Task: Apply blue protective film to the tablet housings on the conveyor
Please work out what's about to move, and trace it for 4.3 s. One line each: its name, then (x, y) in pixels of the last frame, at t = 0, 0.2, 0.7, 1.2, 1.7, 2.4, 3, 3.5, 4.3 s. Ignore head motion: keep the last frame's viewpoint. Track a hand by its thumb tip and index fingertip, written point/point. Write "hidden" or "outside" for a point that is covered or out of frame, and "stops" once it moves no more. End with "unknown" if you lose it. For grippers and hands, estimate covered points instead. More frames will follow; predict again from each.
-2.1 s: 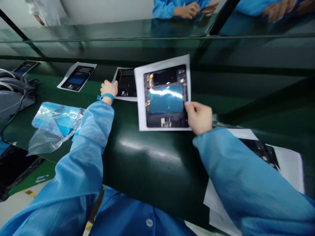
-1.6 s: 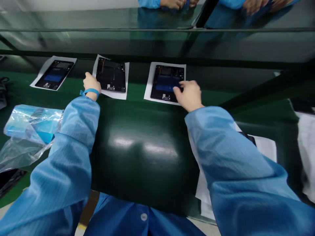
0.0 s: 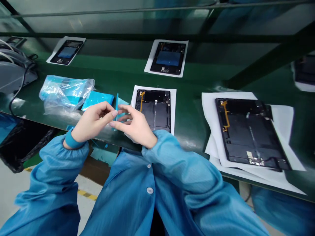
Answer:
blue protective film: (117, 110) (115, 117) (75, 100) (103, 121) (130, 140) (162, 117) (165, 122) (164, 123) (161, 123)
left hand: (116, 112)/(111, 117) (118, 119)/(112, 124) (80, 104)/(75, 108) unknown
right hand: (110, 125)/(115, 108) (115, 128)/(116, 120) (130, 132)/(133, 132) (99, 157)/(101, 154) (145, 140)/(134, 127) (166, 112)/(171, 114) (168, 116)/(171, 117) (168, 117)/(171, 117) (166, 115)/(169, 117)

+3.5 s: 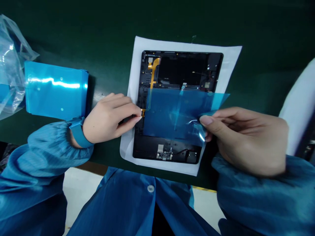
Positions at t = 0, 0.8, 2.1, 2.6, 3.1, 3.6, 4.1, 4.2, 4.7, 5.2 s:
blue protective film: (180, 115) (175, 115) (171, 113) (170, 113) (170, 113) (170, 110) (168, 114) stops
left hand: (140, 117)/(138, 117) (139, 118)/(137, 117) (137, 117)/(142, 104) (137, 117)/(141, 105) (148, 125)/(158, 119) (170, 124)/(189, 131) (141, 115)/(145, 98) (142, 115)/(144, 90) (139, 137)/(141, 82) (140, 138)/(142, 83)
right hand: (198, 119)/(203, 119) (195, 117)/(199, 118) (194, 117)/(199, 111) (199, 114)/(214, 94) (214, 104)/(214, 94) (217, 101)/(211, 95) (208, 109)/(199, 102) (193, 119)/(184, 109) (151, 125)/(151, 96) (158, 137)/(161, 109)

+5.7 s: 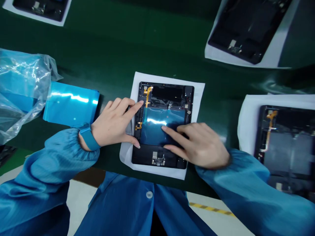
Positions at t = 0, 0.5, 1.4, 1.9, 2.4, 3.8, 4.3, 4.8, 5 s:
black tablet housing on white sheet: (162, 125) (162, 125) (162, 125) (162, 125) (161, 124) outside (245, 5) stops
black tablet housing on white sheet: (249, 28) (249, 28) (249, 28) (249, 28) (249, 28) (171, 12) (149, 21) (163, 113) (169, 119)
blue protective film: (162, 127) (162, 127) (162, 127) (162, 127) (161, 124) outside (245, 7) stops
left hand: (138, 146)/(142, 101) (136, 147)/(143, 101) (143, 135)/(147, 98) (171, 108)/(166, 81) (165, 79)/(163, 79) (150, 16)/(138, 14) (119, 23)/(122, 35) (97, 105)/(83, 97) (94, 104)/(82, 102)
right hand: (167, 141)/(166, 124) (180, 156)/(176, 138) (186, 135)/(184, 127) (172, 141)/(179, 124) (186, 135)/(193, 122) outside (222, 37)/(185, 63) (188, 130)/(185, 126) (191, 137)/(188, 133)

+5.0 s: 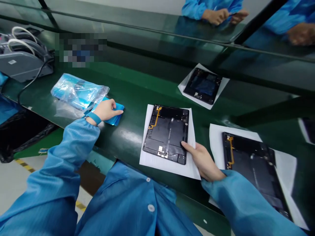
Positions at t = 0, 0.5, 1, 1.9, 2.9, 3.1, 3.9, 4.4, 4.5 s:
blue protective film: (114, 111) (113, 107) (125, 136) (112, 117) (152, 142) (157, 139) (175, 136) stops
left hand: (122, 112)/(115, 109) (117, 106)/(113, 109) (130, 133)/(121, 136) (105, 112)/(97, 114) (149, 135)/(148, 135) (156, 128)/(156, 126) (151, 147)/(147, 143) stops
right hand: (180, 142)/(179, 142) (156, 141)/(159, 130) (123, 142)/(126, 133) unknown

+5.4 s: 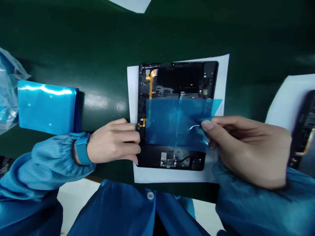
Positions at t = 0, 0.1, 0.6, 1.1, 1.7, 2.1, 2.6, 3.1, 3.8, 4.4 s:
black tablet housing on white sheet: (176, 116) (176, 116) (176, 116) (176, 116) (176, 116) (176, 116) (176, 116) (176, 116) (176, 116) (169, 128)
blue protective film: (179, 123) (178, 124) (177, 124) (177, 123) (171, 119) (172, 116) (167, 119) (167, 119) (167, 119) (167, 123)
left hand: (143, 161)/(136, 150) (143, 161)/(136, 150) (142, 162)/(135, 150) (143, 161)/(137, 151) (149, 127)/(160, 122) (173, 125)/(191, 125) (143, 144)/(146, 86) (145, 142)/(146, 85) (142, 140)/(144, 84) (159, 72)/(156, 67)
right hand: (201, 123)/(202, 122) (200, 123)/(201, 121) (197, 123)/(199, 122) (197, 123)/(199, 123) (212, 118)/(206, 112) (215, 117)/(208, 113) (154, 138)/(150, 110) (160, 140)/(162, 108) (189, 153)/(184, 119) (208, 122)/(209, 110)

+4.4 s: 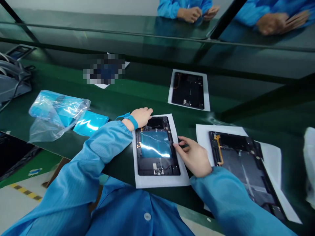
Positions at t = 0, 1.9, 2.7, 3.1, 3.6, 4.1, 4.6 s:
black tablet housing on white sheet: (156, 146) (120, 79) stops
black tablet housing on white sheet: (188, 90) (170, 88) (151, 149) (154, 148) stops
blue protective film: (156, 144) (121, 79) stops
blue protective film: hidden hidden (96, 123) (95, 126) (124, 156) (73, 121) (122, 157)
pale blue film backing sheet: hidden hidden hidden hidden (127, 164) (91, 183) hidden
left hand: (150, 117)/(149, 114) (134, 124)/(133, 121) (104, 128)/(96, 129) (99, 124)/(95, 128) (127, 159)/(118, 162) (69, 119)/(61, 124) (130, 177)/(126, 181)
right hand: (175, 143)/(177, 139) (185, 81)/(186, 82) (166, 149)/(167, 150) (165, 158)/(165, 153) (124, 165)/(128, 159) (94, 183)/(98, 186) (117, 194)/(121, 172)

